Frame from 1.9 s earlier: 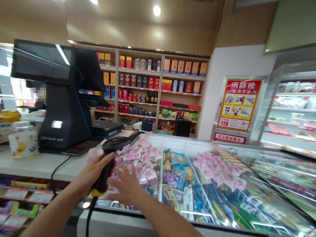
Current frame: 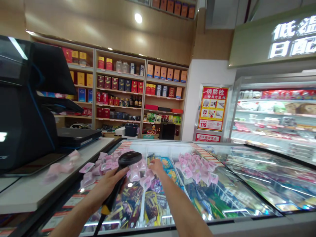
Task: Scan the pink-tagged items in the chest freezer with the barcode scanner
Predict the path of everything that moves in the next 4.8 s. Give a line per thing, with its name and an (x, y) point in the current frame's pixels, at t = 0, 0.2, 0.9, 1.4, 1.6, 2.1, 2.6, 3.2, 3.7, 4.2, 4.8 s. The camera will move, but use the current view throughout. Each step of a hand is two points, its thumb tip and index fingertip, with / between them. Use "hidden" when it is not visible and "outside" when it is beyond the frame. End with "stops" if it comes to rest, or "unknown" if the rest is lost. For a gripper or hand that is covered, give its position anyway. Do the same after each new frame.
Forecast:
black and yellow barcode scanner: (122, 172) (130, 174) (141, 173) (134, 171) (126, 173) (128, 175) (136, 173) (138, 173) (137, 174) (130, 175) (132, 174)
small pink packet: (150, 162) (164, 158) (170, 159) hidden hidden hidden hidden hidden hidden hidden hidden
small pink packet: (150, 174) (150, 174) (150, 174) (150, 174) (150, 174) (156, 164) (159, 159) (161, 157) (162, 159) (161, 158) (161, 157)
left hand: (130, 167)/(127, 180) (137, 168)/(135, 178) (147, 168)/(145, 177) (141, 166)/(138, 175) (134, 168)/(130, 178) (136, 170)/(133, 182) (142, 169)/(140, 180) (144, 168)/(143, 177) (142, 169)/(142, 177) (135, 169)/(135, 178) (138, 168)/(136, 177)
right hand: (153, 159)/(153, 161) (167, 156)/(165, 158) (173, 157)/(170, 157) (178, 164)/(175, 162) (172, 167)/(169, 160) (158, 168)/(160, 155) (159, 163)/(164, 151) (159, 162)/(165, 150) (161, 163)/(164, 158) (161, 163)/(162, 160) (164, 162)/(164, 156)

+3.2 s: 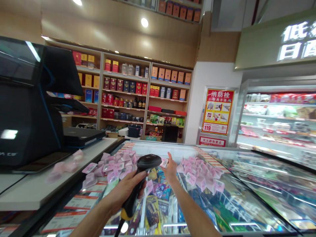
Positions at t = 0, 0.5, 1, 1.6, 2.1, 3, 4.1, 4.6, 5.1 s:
black and yellow barcode scanner: (140, 176) (139, 178) (132, 179) (134, 177) (122, 178) (122, 182) (123, 175) (112, 177) (118, 177)
small pink packet: (149, 187) (149, 187) (149, 187) (149, 187) (149, 187) (159, 166) (174, 160) (179, 168) hidden
small pink packet: hidden hidden hidden hidden hidden (144, 170) (144, 170) (144, 170) (158, 161)
left hand: (146, 172)/(145, 181) (144, 173)/(144, 181) (137, 173)/(136, 182) (140, 172)/(138, 181) (130, 172)/(127, 184) (130, 179)/(126, 191) (132, 172)/(127, 183) (121, 173)/(117, 184) (126, 174)/(123, 186)
right hand: (162, 165)/(168, 153) (164, 166)/(166, 161) (164, 167)/(164, 164) (167, 165)/(167, 159) (184, 169)/(181, 161) (165, 163)/(161, 162) (178, 158)/(176, 157) (155, 164)/(155, 160) (163, 159)/(161, 160)

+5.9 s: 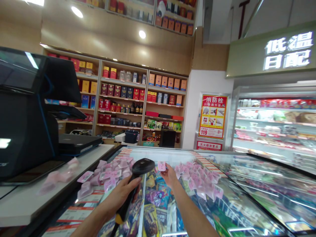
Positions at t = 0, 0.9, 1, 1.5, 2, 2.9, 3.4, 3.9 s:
black and yellow barcode scanner: (135, 179) (103, 189) (103, 189) (123, 188) (127, 184) (97, 190) (112, 192) (128, 189)
small pink packet: (134, 187) (134, 187) (134, 187) (155, 169) (166, 167) hidden hidden hidden
small pink packet: hidden hidden hidden hidden hidden (122, 184) (145, 170) (152, 169)
left hand: (142, 178)/(139, 190) (113, 182)/(108, 197) (113, 184)/(107, 198) (130, 184)/(126, 196) (135, 179)/(130, 192) (108, 185)/(102, 198) (122, 186)/(117, 200) (135, 185)/(130, 198)
right hand: (165, 163)/(164, 164) (154, 174)/(156, 169) (135, 183)/(138, 176) (159, 166)/(158, 167) (168, 164)/(167, 161) (121, 187)/(120, 178) (148, 171)/(147, 171) (155, 171)/(153, 173)

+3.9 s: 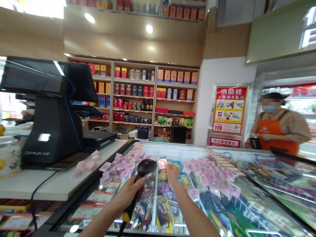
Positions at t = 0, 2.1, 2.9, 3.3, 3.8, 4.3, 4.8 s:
black and yellow barcode scanner: (140, 179) (118, 183) (136, 180) (125, 179) (121, 176) (130, 181) (119, 179)
small pink packet: hidden hidden hidden hidden (150, 163) (155, 162) (174, 168)
left hand: (147, 176)/(143, 188) (126, 180)/(124, 190) (144, 176)/(141, 189) (132, 174)/(129, 184) (127, 174)/(124, 185) (139, 177)/(135, 187) (128, 175)/(125, 186)

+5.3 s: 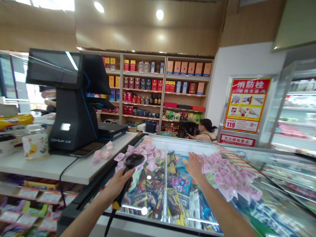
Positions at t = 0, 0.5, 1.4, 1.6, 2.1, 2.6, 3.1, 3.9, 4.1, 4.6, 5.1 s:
black and yellow barcode scanner: (128, 173) (128, 173) (151, 166) (149, 167) (148, 167) (138, 167) (134, 166) (147, 176) (148, 175) (126, 174) (125, 173)
small pink packet: hidden (156, 158) (174, 157) (172, 156) (168, 156) hidden hidden hidden hidden hidden hidden
small pink packet: hidden hidden hidden hidden hidden hidden (161, 152) (164, 159) (169, 159) hidden hidden
left hand: (136, 169)/(133, 177) (137, 170)/(134, 180) (158, 163)/(156, 175) (157, 164)/(154, 175) (154, 163)/(152, 174) (144, 164)/(142, 172) (140, 165)/(137, 175) (155, 174)/(151, 183) (155, 172)/(151, 182) (135, 169)/(132, 179) (132, 169)/(129, 179)
right hand: (189, 163)/(187, 154) (157, 159)/(156, 158) (178, 155)/(176, 157) (177, 155)/(175, 156) (172, 154)/(170, 154) (196, 155)/(196, 151) (164, 153)/(162, 148) (166, 156)/(165, 154) (172, 157)/(170, 153) (194, 158)/(194, 151) (154, 160)/(151, 159)

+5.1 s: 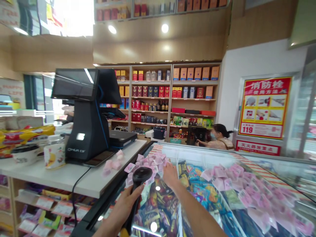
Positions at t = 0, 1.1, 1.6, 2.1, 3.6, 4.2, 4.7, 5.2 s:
black and yellow barcode scanner: (137, 188) (160, 194) (145, 191) (146, 184) (130, 194) (141, 190) (166, 192) (168, 195)
small pink packet: (163, 167) (182, 171) hidden hidden hidden hidden hidden hidden
small pink packet: hidden hidden hidden hidden hidden (168, 171) (182, 170) (183, 169)
left hand: (145, 183)/(142, 194) (167, 189)/(164, 201) (153, 185)/(151, 195) (153, 181)/(151, 191) (139, 188)/(135, 200) (150, 187)/(146, 199) (174, 191)/(169, 203) (177, 192)/(172, 204)
right hand: (166, 171)/(163, 169) (186, 167)/(182, 166) (226, 171)/(227, 165) (171, 164)/(171, 163) (180, 174)/(177, 168) (172, 168)/(169, 167) (188, 169)/(185, 168) (189, 167)/(186, 166)

